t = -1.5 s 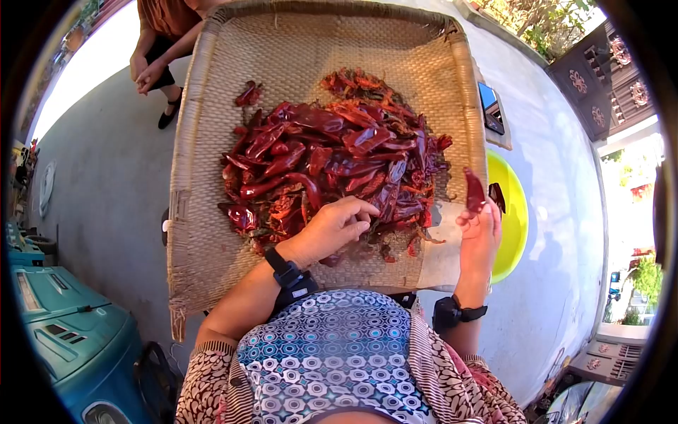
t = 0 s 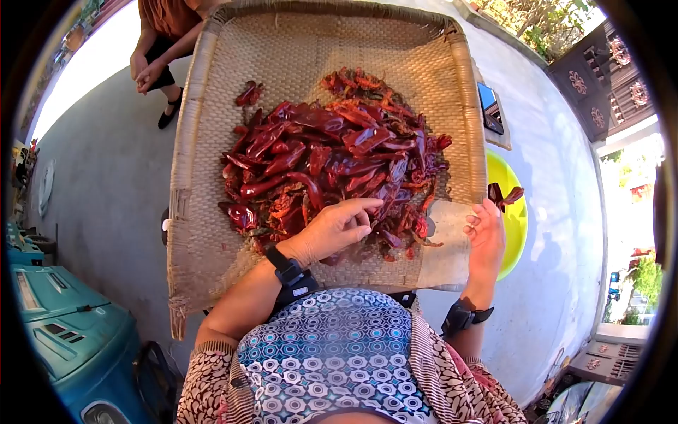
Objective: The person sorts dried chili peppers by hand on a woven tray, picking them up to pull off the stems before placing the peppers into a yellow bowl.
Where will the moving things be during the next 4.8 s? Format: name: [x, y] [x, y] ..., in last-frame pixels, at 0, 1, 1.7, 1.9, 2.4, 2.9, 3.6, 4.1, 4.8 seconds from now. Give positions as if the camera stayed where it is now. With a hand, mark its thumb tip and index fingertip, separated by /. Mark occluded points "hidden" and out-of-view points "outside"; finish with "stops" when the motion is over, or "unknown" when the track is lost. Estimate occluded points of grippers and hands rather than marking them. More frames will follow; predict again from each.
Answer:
long purplish dried chili: [395, 176] [438, 224] [499, 214] [499, 214] [499, 214] hidden hidden hidden hidden
wide red dried chili: hidden hidden [384, 227] [389, 227] [454, 202] hidden hidden hidden hidden
small red dried chili: hidden hidden hidden hidden [383, 246] [389, 236] [499, 199] hidden hidden
glossy red dried chili: hidden hidden [362, 180] [362, 180] [362, 180] [362, 180] [364, 185] [376, 207] hidden
left hand: [366, 230]/[377, 201] [361, 229]/[372, 199] [360, 230]/[373, 205] [360, 230]/[374, 206] [364, 230]/[375, 213] [351, 204]/[360, 194] [349, 204]/[350, 187] [354, 208]/[358, 199] [355, 213]/[363, 203]
right hand: [489, 210]/[483, 201] [458, 230]/[465, 223] [379, 250]/[395, 214] [384, 240]/[393, 214] [480, 208]/[462, 206] [383, 249]/[394, 236] [495, 207]/[486, 200] [381, 222]/[382, 208] [415, 227]/[412, 213]

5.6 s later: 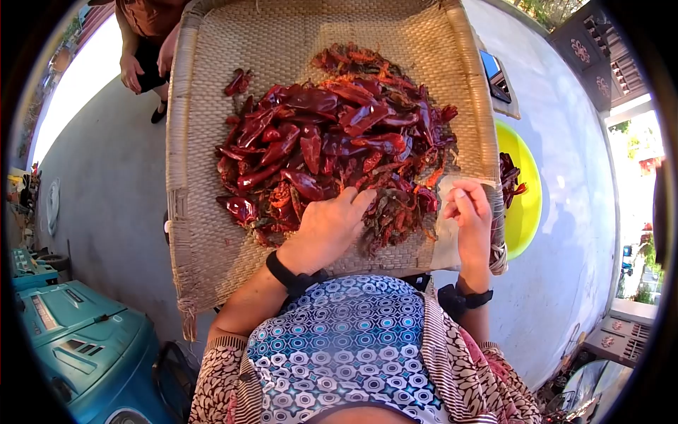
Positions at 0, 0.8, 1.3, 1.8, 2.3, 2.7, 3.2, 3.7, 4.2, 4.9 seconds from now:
glossy red dried chili: hidden hidden [340, 195] [422, 175] hidden hidden hidden hidden hidden hidden
purplish dried chili: hidden hidden hidden hidden hidden hidden hidden [381, 193] [511, 164] hidden
glossy red dried chili: hidden hidden hidden hidden hidden hidden hidden [278, 146] [284, 141] [288, 135]
left hand: [359, 225]/[368, 193] [310, 189]/[322, 172] [331, 204]/[333, 180] [328, 176]/[327, 146] [342, 176]/[336, 166] [365, 194]/[360, 190] [357, 167]/[363, 148] [365, 204]/[366, 197] [287, 162]/[276, 133] [277, 153]/[272, 135]
right hand: [461, 190]/[454, 183] [461, 182]/[450, 179] [413, 198]/[404, 186] [442, 181]/[431, 178] [435, 190]/[428, 175] [382, 211]/[378, 203] [492, 171]/[477, 160] [393, 195]/[387, 192] [507, 175]/[493, 162] [404, 170]/[406, 162]

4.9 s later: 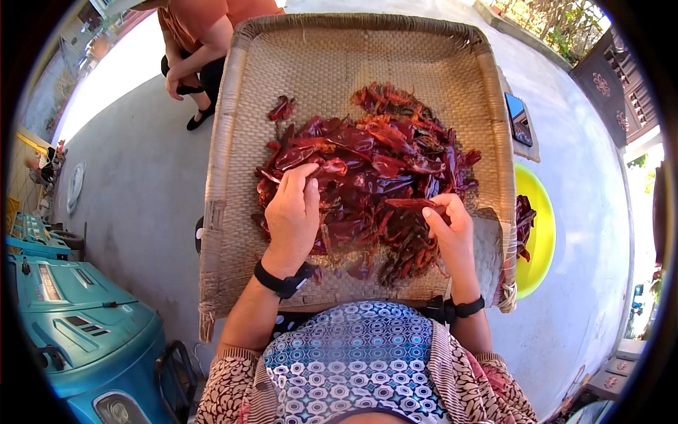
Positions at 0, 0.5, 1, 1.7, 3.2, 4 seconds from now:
glossy red dried chili: [328, 167] [370, 208] [386, 234] hidden hidden hidden
dark red dried chili: hidden hidden hidden hidden [390, 191] [541, 208]
left hand: [318, 183]/[314, 166] [362, 212]/[359, 198] [379, 239]/[380, 230] [369, 249]/[378, 230] [380, 193]/[377, 169] [377, 160]/[384, 131]
right hand: [428, 209]/[431, 202] [517, 214]/[502, 206] [401, 237]/[398, 230] [450, 228]/[436, 218] [413, 225]/[410, 209] [532, 220]/[517, 207]

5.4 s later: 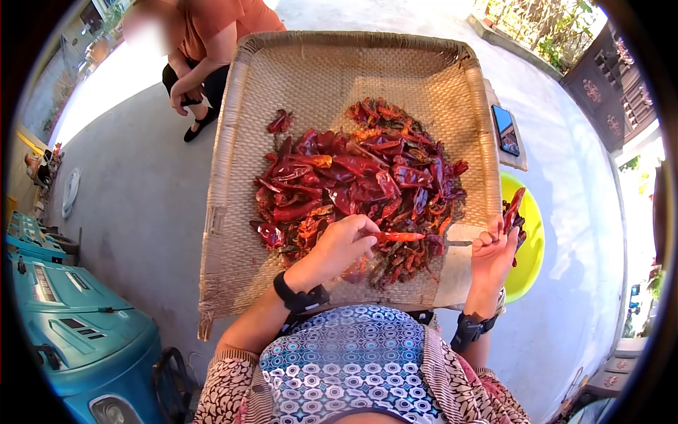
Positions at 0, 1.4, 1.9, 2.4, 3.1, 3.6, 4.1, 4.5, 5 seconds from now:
red dried chili: hidden [395, 214] [523, 222] hidden hidden hidden hidden hidden hidden
wide red dried chili: hidden hidden hidden hidden hidden [387, 217] [457, 205] hidden hidden
wide dark red dried chili: hidden hidden hidden hidden hidden hidden [385, 193] [382, 200] [438, 217]
left hand: [374, 240]/[376, 233] [387, 211]/[388, 216] [344, 177]/[354, 160] [369, 220]/[373, 209] [335, 192]/[351, 171] [388, 216]/[386, 200] [372, 200]/[377, 179] [366, 193]/[369, 186] [385, 220]/[394, 199]
right hand: [510, 229]/[497, 218] [397, 230]/[395, 227] [512, 220]/[503, 211] [408, 225]/[408, 210] [510, 226]/[495, 211] [392, 240]/[394, 226] [469, 216]/[455, 215] [446, 218]/[438, 210] [447, 228]/[441, 225]

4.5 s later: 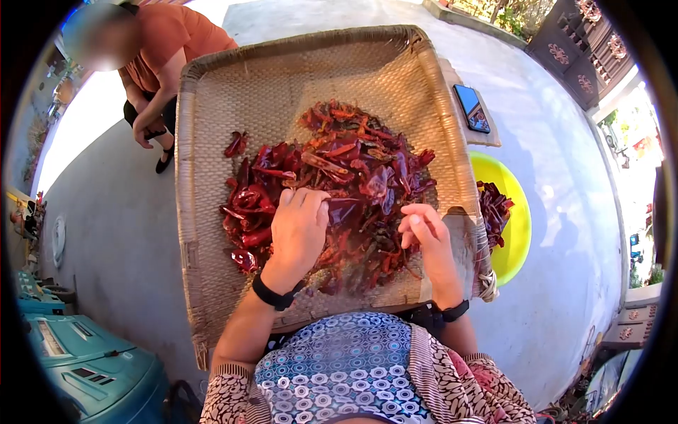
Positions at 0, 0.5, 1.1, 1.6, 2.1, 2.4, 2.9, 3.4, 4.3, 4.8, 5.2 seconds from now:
wide dark red dried chili: [342, 210] [406, 215] hidden hidden hidden hidden hidden hidden hidden hidden hidden
long purplish dried chili: hidden hidden hidden [344, 203] [352, 212] [375, 237] [505, 179] hidden hidden hidden hidden
large smooth red dried chili: hidden hidden hidden hidden hidden hidden hidden hidden [319, 232] [334, 241] [444, 183]
left hand: [324, 206]/[326, 198] [350, 229]/[355, 207] [350, 208]/[350, 192] [353, 228]/[352, 220] [338, 230]/[338, 205] [355, 251]/[361, 226] [345, 241]/[348, 223] [339, 239]/[344, 228] [325, 229]/[319, 214] [322, 231]/[315, 224] [331, 249]/[341, 228]
right hand: [413, 217]/[405, 209] [417, 225]/[411, 224] [388, 225]/[387, 211] [375, 250]/[375, 249] [441, 216]/[428, 209] [372, 248]/[367, 235] [488, 199]/[474, 190] [395, 180]/[418, 160] [343, 253]/[331, 217] [343, 251]/[344, 230] [449, 201]/[457, 190]

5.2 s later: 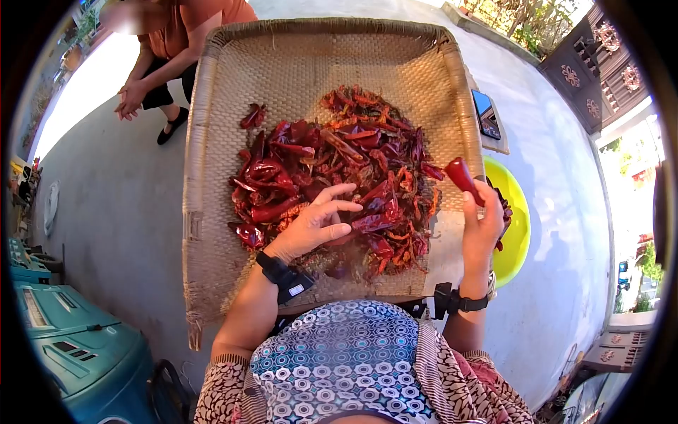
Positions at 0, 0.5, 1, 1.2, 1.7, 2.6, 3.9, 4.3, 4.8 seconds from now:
shiny wrinkled dried chili: [390, 209] [373, 209] [450, 184] [505, 192] hidden hidden hidden hidden hidden
long purplish dried chili: [369, 224] [369, 224] [369, 224] [378, 229] [387, 225] hidden hidden hidden hidden
short red dried chili: [432, 171] [432, 171] [432, 171] [432, 171] [432, 171] [432, 171] [484, 175] hidden hidden
left hand: [349, 230]/[359, 211] [350, 234]/[363, 211] [357, 245]/[366, 214] [363, 242]/[370, 218] [372, 232]/[377, 221] [380, 210]/[382, 198] [374, 231]/[385, 221] stops
right hand: [466, 196]/[475, 186] [386, 211]/[390, 193] [469, 194]/[474, 183] [507, 202]/[518, 195] [395, 236]/[399, 221] [399, 221]/[401, 201] [482, 180]/[487, 171] [436, 158]/[444, 142] [424, 157]/[426, 156]

